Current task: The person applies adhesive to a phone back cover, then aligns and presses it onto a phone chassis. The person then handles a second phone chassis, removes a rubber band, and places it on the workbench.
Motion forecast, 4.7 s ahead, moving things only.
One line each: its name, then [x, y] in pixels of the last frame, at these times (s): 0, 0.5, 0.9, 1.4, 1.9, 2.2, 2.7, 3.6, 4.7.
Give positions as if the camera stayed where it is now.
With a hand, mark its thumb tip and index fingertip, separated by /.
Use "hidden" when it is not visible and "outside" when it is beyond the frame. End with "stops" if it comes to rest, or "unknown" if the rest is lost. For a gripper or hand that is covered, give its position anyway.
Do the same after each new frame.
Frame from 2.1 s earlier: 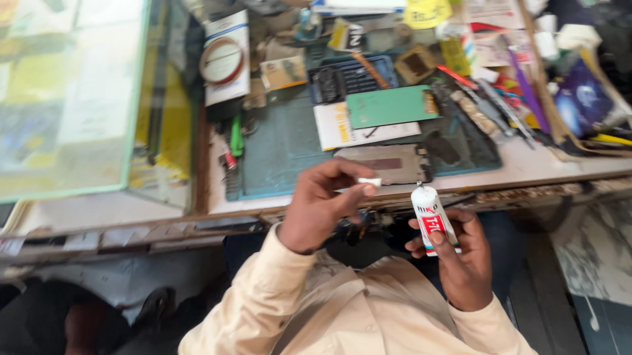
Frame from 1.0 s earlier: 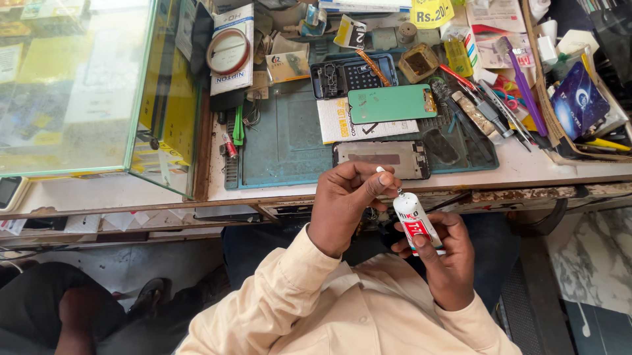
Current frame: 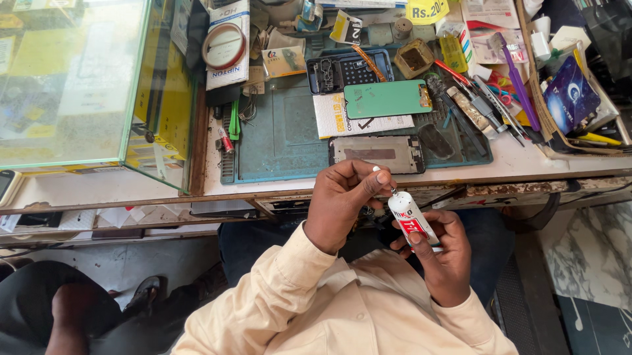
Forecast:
white and red T-7000 glue tube: [412, 220] [412, 219] [414, 222] [412, 220] [415, 217] [412, 222] [433, 208] [482, 73] [446, 46]
small white glue cap: [376, 170] [379, 175] [397, 187] [396, 181] [406, 176] [402, 182] [435, 164] hidden [449, 27]
left hand: [382, 175]/[386, 178] [384, 181]/[386, 179] [393, 205]/[409, 182] [388, 198]/[406, 184] [396, 190]/[405, 187] [393, 196]/[401, 193] [389, 200]/[394, 177] [325, 142]/[317, 125] [345, 170]/[318, 113]
right hand: [414, 235]/[421, 216] [413, 234]/[428, 218] [417, 235]/[423, 216] [415, 231]/[424, 211] [417, 224]/[427, 210] [416, 230]/[428, 215] [430, 216]/[439, 198] [486, 90]/[500, 66] [405, 115]/[391, 76]

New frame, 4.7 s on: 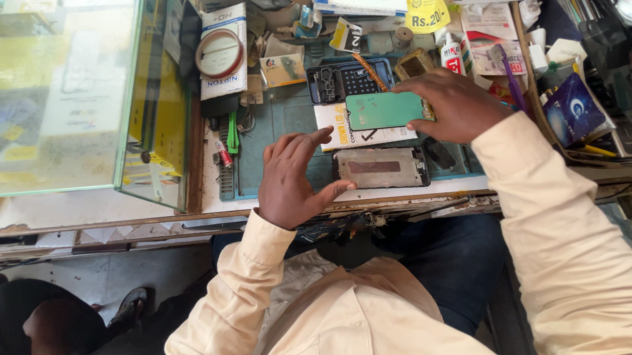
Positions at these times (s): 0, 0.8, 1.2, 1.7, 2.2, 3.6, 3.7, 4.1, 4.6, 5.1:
green phone screen panel: [387, 109] [385, 111] [392, 98] [406, 97] [409, 96] [457, 143] [463, 140] [534, 148] [493, 145] [492, 140]
left hand: [356, 188]/[328, 130] [333, 164]/[318, 126] [335, 159]/[319, 124] [389, 100]/[377, 115] [390, 98]/[378, 107] [437, 124]/[430, 126] [443, 120]/[433, 121] [346, 212]/[320, 146] [349, 204]/[330, 153] [353, 200]/[334, 151]
right hand: [410, 127]/[397, 88] [402, 131]/[374, 81] [405, 127]/[387, 61] [408, 132]/[427, 68] [451, 129]/[447, 100] [528, 173]/[437, 145] [526, 175]/[442, 141] [551, 195]/[507, 147] [515, 184]/[481, 142] [514, 179]/[476, 137]

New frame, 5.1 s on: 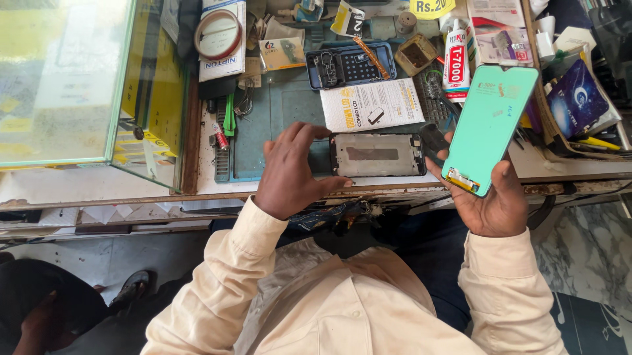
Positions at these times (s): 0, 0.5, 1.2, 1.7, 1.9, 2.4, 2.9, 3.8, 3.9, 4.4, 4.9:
green phone screen panel: [489, 128] [496, 127] [495, 131] [497, 132] [498, 135] [499, 142] [478, 144] [465, 156] [466, 157] [469, 154] [475, 151]
black and grey phone chassis: [378, 155] [390, 128] [370, 137] [360, 105] [360, 107] [349, 118] stops
left hand: [345, 185]/[328, 135] [382, 151]/[354, 88] [358, 141]/[358, 85] [358, 119]/[336, 68] [356, 127]/[335, 72] [323, 149]/[307, 102] [385, 194]/[388, 167] [411, 229]/[435, 210] [413, 232]/[436, 212] [420, 234]/[434, 207] [417, 230]/[431, 204]
right hand: [507, 166]/[473, 124] [515, 161]/[481, 121] [491, 178]/[482, 124] [497, 180]/[481, 127] [497, 184]/[483, 129] [501, 192]/[478, 136] [496, 189]/[457, 136] [496, 198]/[438, 154] [494, 201]/[440, 152] [494, 198]/[436, 151] [491, 198]/[447, 148]

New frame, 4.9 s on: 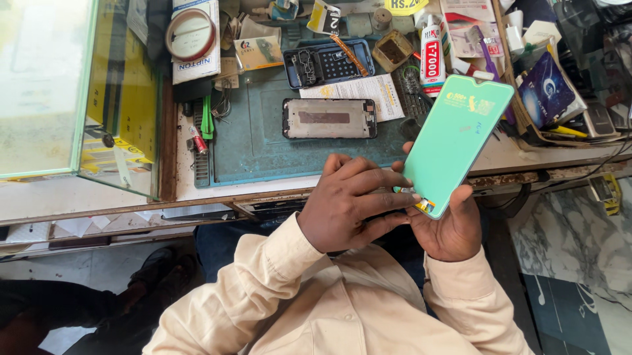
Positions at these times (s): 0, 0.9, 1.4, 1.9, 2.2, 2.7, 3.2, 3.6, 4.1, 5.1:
green phone screen panel: [454, 144] [473, 130] [467, 130] [491, 107] [475, 89] [401, 85] [393, 93] [384, 96] [376, 99] [354, 108]
black and grey phone chassis: [330, 118] [330, 118] [330, 118] [355, 100] [354, 95] [344, 106] [334, 111] [335, 113] stops
left hand: [403, 225]/[415, 198] [292, 154]/[258, 88] [294, 150]/[287, 92] [351, 127]/[335, 61] [350, 107]/[331, 41] [328, 111]/[327, 56] [324, 112]/[322, 58] [325, 110]/[323, 58] [331, 106]/[325, 57] [335, 109]/[326, 58]
right hand: [472, 189]/[427, 142] [486, 175]/[450, 132] [489, 167]/[450, 129] [487, 153]/[475, 101] [459, 138]/[466, 86] [395, 134]/[406, 87] [387, 143]/[399, 98] [381, 144]/[394, 101] [375, 144]/[388, 105] [362, 151]/[367, 107]

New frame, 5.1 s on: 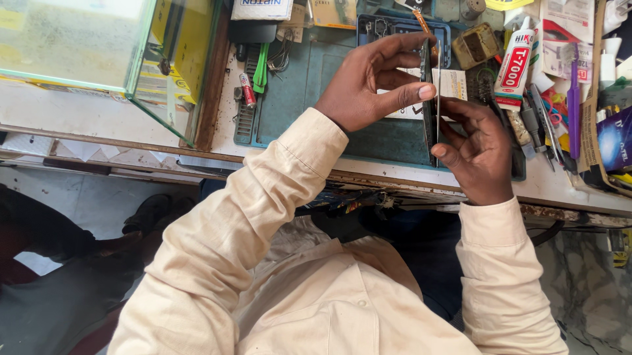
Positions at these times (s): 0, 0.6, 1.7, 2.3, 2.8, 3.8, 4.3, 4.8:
green phone screen panel: [438, 101] [435, 100] [439, 99] [438, 106] [434, 91] [435, 81] stops
black and grey phone chassis: [429, 105] [429, 104] [434, 105] [433, 108] [428, 92] stops
left hand: [427, 98]/[427, 36] [430, 103]/[429, 39] [433, 114]/[441, 41] [438, 104]/[442, 39] [408, 48]/[416, 28] [402, 32]/[390, 63] [408, 34]/[392, 65] [409, 35]/[393, 65]
right hand: [435, 151]/[450, 103] [433, 152]/[444, 109] [432, 155]/[444, 108] [432, 152]/[443, 107] [427, 163]/[456, 104] [442, 132]/[446, 139] [446, 130]/[452, 112] [443, 128]/[452, 110]

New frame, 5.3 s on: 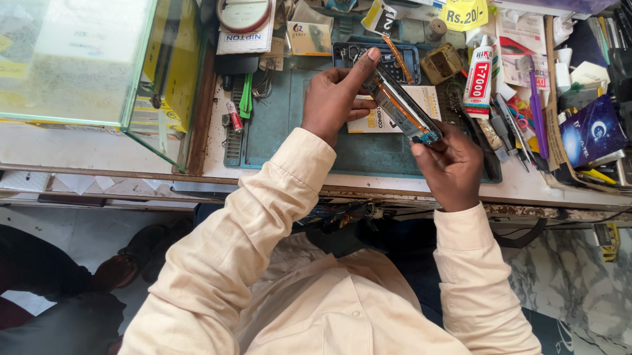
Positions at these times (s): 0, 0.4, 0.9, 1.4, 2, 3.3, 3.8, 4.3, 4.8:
green phone screen panel: [408, 99] [407, 104] [406, 102] [408, 102] [410, 106] [407, 106] [406, 116] [412, 118] [414, 117]
black and grey phone chassis: [401, 104] [398, 110] [398, 108] [400, 108] [399, 111] [398, 116] [393, 117] [396, 119] [398, 119]
left hand: [371, 55]/[366, 83] [378, 63]/[363, 79] [378, 64]/[361, 80] [377, 65]/[362, 81] [379, 65]/[365, 84] [406, 98]/[370, 73] [402, 98]/[370, 76] stops
right hand: [416, 146]/[425, 121] [440, 135]/[416, 123] [441, 134]/[421, 125] [445, 133]/[421, 125] [446, 136]/[425, 131] [436, 147]/[421, 127] [443, 152]/[421, 129] [425, 150]/[437, 122] [431, 144]/[437, 127]

